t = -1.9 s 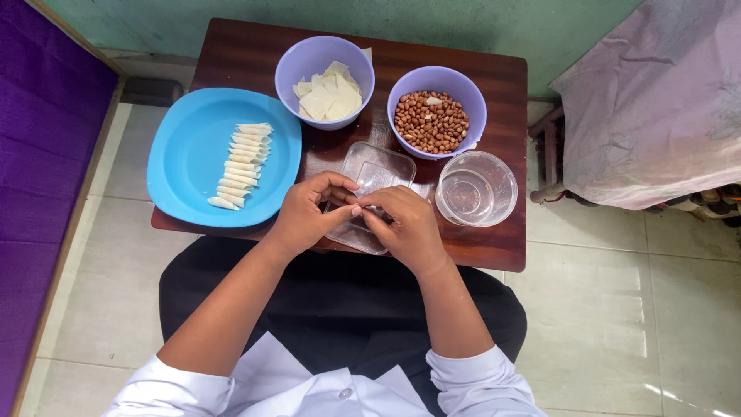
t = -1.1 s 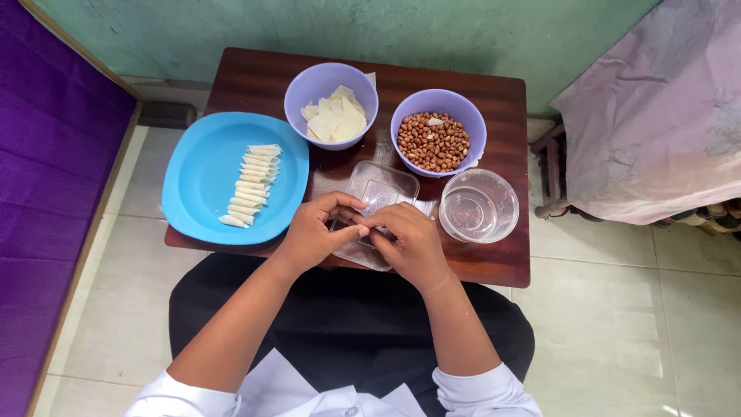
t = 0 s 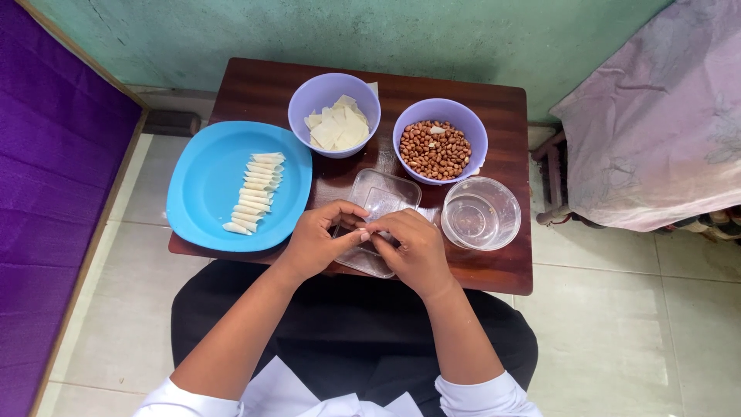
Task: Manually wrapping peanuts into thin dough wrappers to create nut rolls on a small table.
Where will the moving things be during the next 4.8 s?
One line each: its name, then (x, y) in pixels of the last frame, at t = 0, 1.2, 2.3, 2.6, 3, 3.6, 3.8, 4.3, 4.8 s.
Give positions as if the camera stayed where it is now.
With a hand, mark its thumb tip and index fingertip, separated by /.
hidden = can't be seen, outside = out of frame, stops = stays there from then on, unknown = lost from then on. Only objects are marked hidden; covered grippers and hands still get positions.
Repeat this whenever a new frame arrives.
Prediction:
right hand: (369, 232)/(367, 232) (365, 232)/(363, 218) (365, 234)/(363, 213) (367, 237)/(362, 211) (366, 235)/(362, 206) (370, 236)/(368, 201) (364, 237)/(364, 204) stops

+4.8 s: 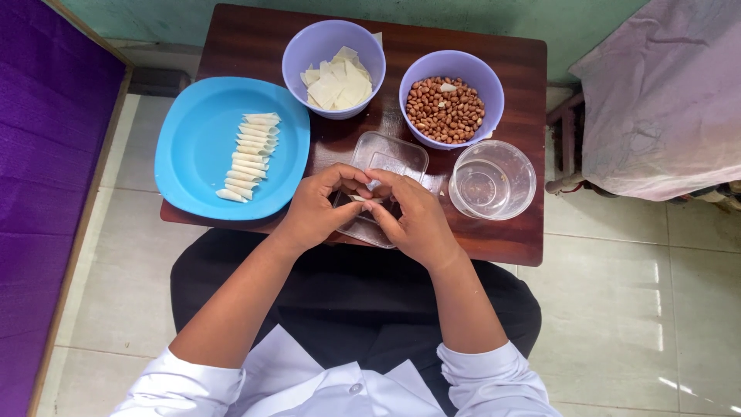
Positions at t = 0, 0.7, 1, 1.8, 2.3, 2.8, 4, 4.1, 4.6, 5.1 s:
small white dough nut roll: (360, 198) (366, 196) (366, 196) (368, 199) (367, 197) (366, 196) (367, 185) stops
left hand: (370, 207)/(370, 182) (371, 205)/(368, 172) (372, 203)/(368, 172) (372, 205)/(371, 176) (371, 204)/(366, 176) (372, 206)/(368, 173) (369, 197)/(368, 173) (369, 198)/(368, 172) (369, 201)/(371, 165) (370, 200)/(372, 162)
right hand: (364, 204)/(366, 171) (369, 201)/(369, 176) (368, 202)/(368, 178) (369, 204)/(368, 184) (372, 202)/(370, 177) (370, 198)/(369, 173) (374, 192)/(372, 174) stops

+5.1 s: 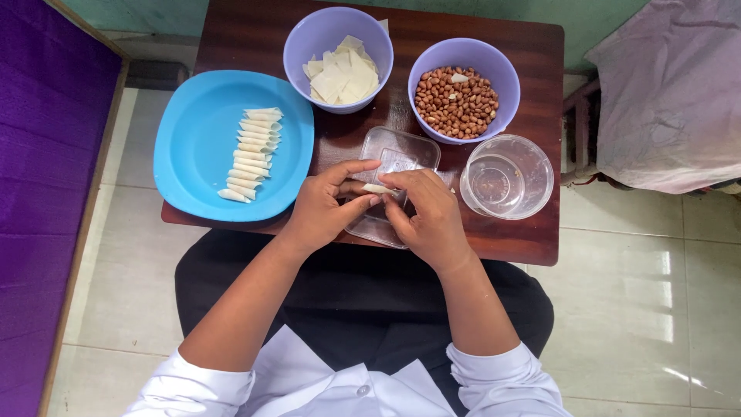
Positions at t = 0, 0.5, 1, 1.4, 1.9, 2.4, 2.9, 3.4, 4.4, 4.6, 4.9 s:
left hand: (378, 200)/(380, 159) (381, 205)/(383, 162) (384, 208)/(382, 165) (380, 203)/(377, 166) (380, 204)/(377, 169) (382, 208)/(383, 180) (375, 207)/(381, 165) (379, 206)/(385, 167) (381, 205)/(385, 170) (380, 203)/(383, 169) (379, 203)/(380, 171)

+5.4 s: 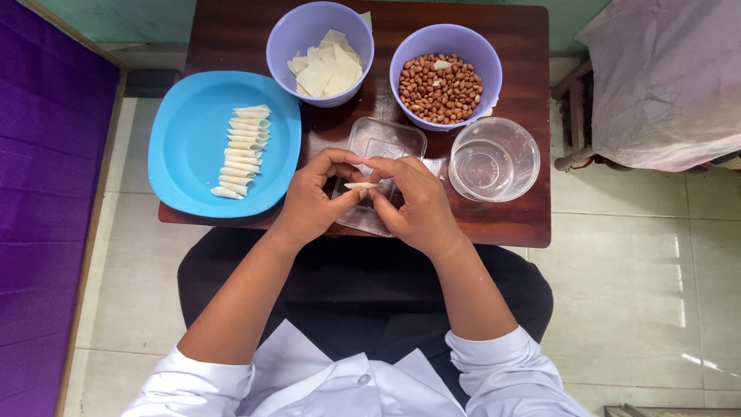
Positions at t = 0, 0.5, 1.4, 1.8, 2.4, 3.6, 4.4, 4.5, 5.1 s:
right hand: (369, 189)/(364, 162) (371, 188)/(366, 162) (372, 189)/(366, 161) (373, 189)/(370, 157) (373, 192)/(377, 151) (371, 188)/(380, 157) (369, 189)/(364, 167) stops

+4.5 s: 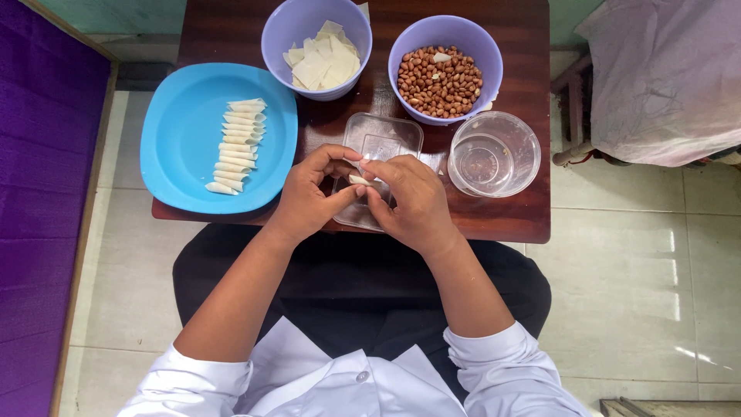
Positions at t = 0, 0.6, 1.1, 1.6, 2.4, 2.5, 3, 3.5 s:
left hand: (369, 190)/(364, 158) (367, 188)/(363, 158) (364, 189)/(362, 160) (366, 189)/(362, 159) (367, 190)/(362, 161) (366, 189)/(361, 160) (366, 185)/(364, 174) (366, 184)/(363, 173)
right hand: (368, 185)/(363, 164) (365, 188)/(361, 164) (364, 187)/(362, 157) (367, 186)/(363, 157) (367, 185)/(363, 157) (369, 185)/(365, 157) (371, 183)/(370, 152) (373, 181)/(373, 152)

